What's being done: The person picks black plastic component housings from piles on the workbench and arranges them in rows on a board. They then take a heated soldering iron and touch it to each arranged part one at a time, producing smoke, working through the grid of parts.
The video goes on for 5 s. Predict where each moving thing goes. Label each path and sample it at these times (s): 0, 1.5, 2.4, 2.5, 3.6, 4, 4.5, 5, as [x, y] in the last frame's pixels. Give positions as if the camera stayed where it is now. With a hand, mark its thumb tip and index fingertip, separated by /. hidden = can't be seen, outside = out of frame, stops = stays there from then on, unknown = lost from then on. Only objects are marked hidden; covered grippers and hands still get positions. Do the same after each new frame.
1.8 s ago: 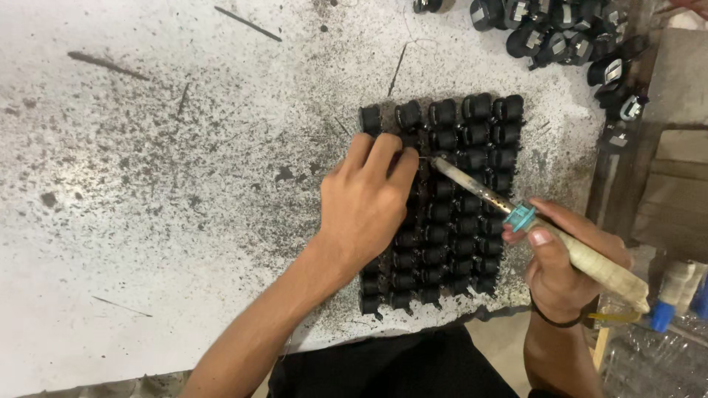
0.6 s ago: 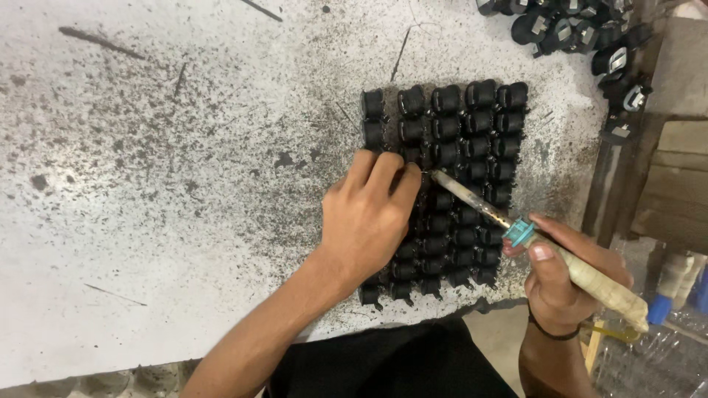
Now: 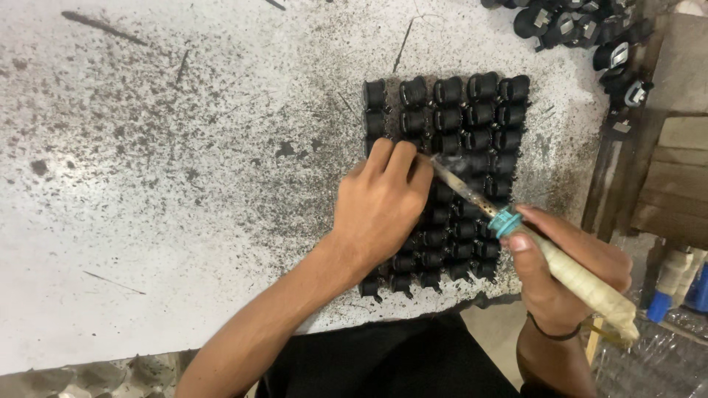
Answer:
soldering iron with teal collar and cream handle: [527, 238] [529, 264] [522, 282] [521, 287] [514, 312] [512, 315] [510, 317] [525, 311]
thin solder wire: [425, 155] [414, 173] [412, 206] [412, 208] [410, 232] [414, 232] [415, 228] [386, 244]
left hand: [409, 187]/[414, 168] [386, 191]/[405, 161] [371, 220]/[390, 194] [377, 233]/[395, 201] [380, 256]/[398, 226] [388, 258]/[400, 230] [391, 260]/[400, 234] [374, 262]/[390, 235]
right hand: [519, 231]/[529, 210] [540, 265]/[540, 240] [536, 280]/[534, 252] [528, 288]/[529, 262] [520, 315]/[523, 282] [511, 313]/[521, 285] [503, 309]/[515, 286] [528, 312]/[532, 281]

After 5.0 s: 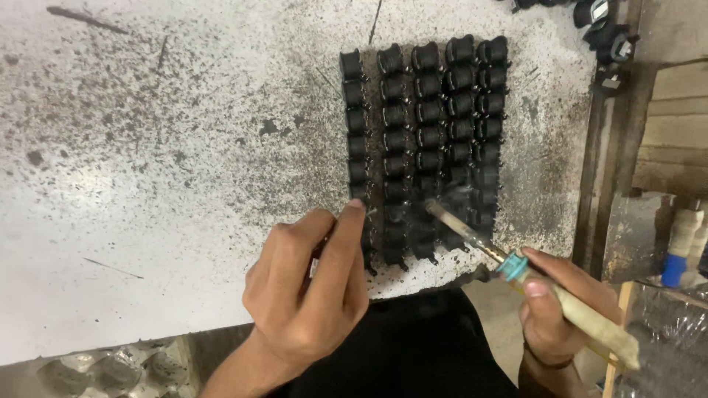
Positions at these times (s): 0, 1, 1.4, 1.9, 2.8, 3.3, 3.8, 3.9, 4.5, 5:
soldering iron with teal collar and cream handle: [528, 280] [496, 282] [506, 297] [499, 281] [505, 311] [500, 314] [499, 313] [494, 317] [507, 333] [495, 336]
thin solder wire: [372, 211] [402, 198] [387, 221] [403, 204] [396, 233] [404, 227] [408, 226] [409, 223] [395, 247] [410, 247]
left hand: [362, 231]/[374, 201] [380, 223]/[391, 194] [363, 233]/[377, 208] [379, 227]/[391, 198] [365, 251]/[384, 222] [377, 252]/[390, 222] [384, 257]/[392, 227] [387, 255]/[394, 228] [370, 269]/[386, 241] [387, 274]/[397, 249]
right hand: [530, 279]/[532, 250] [491, 273]/[503, 246] [510, 296]/[512, 265] [494, 277]/[506, 249] [506, 306]/[512, 276] [486, 313]/[491, 299] [486, 305]/[500, 274] [477, 307]/[495, 280] [506, 328]/[512, 299] [483, 329]/[498, 306]

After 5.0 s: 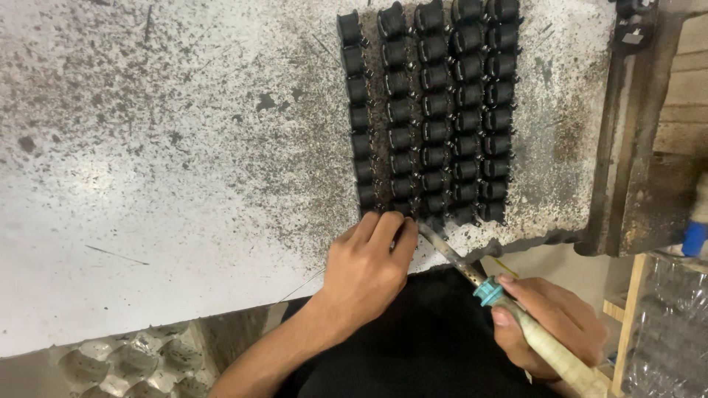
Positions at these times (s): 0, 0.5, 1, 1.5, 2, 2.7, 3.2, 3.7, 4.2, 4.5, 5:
soldering iron with teal collar and cream handle: [509, 310] [519, 305] [509, 318] [499, 325] [494, 321] [484, 317] [486, 318] [508, 307] [486, 296] [462, 304] [494, 262]
thin solder wire: [418, 223] [391, 234] [408, 239] [422, 233] [367, 245] [385, 247] [383, 245] [361, 265] [384, 225] [385, 221] [373, 201]
left hand: [395, 252]/[405, 226] [369, 251]/[378, 233] [389, 258]/[399, 241] [398, 260]/[413, 234] [354, 264]/[359, 250] [370, 263]/[377, 245] [367, 264]/[375, 245] [351, 272]/[355, 261] [362, 247]/[370, 226] [368, 245]/[375, 225] [339, 234]/[352, 210]
right hand: [496, 303]/[511, 280] [521, 299]/[525, 268] [501, 312]/[510, 283] [488, 312]/[506, 291] [494, 321]/[501, 291] [482, 318]/[495, 292] [478, 315]/[492, 291] [500, 302]/[503, 272] [478, 289]/[486, 259] [452, 297]/[466, 274] [496, 260]/[499, 233]

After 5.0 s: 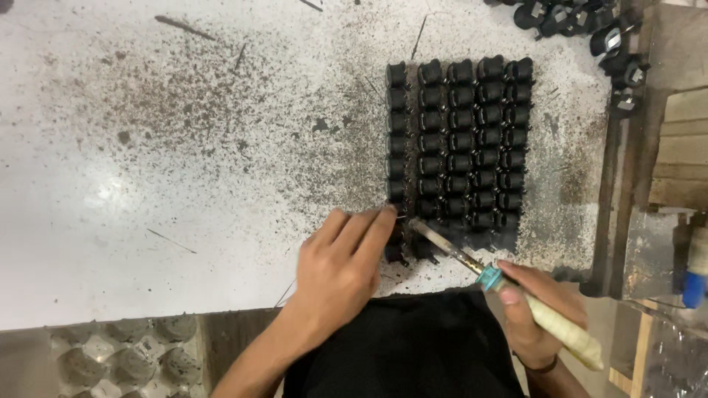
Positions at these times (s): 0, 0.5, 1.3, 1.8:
soldering iron with teal collar and cream handle: [506, 290] [492, 303] [510, 272] [480, 286]
thin solder wire: [402, 217] [408, 221] [405, 202] [407, 201]
left hand: [367, 245]/[383, 222] [391, 246]/[399, 225] [378, 220]/[395, 198] [396, 221]/[402, 203]
right hand: [508, 288]/[510, 263] [479, 293]/[493, 270] [511, 272]/[515, 247] [463, 274]/[476, 251]

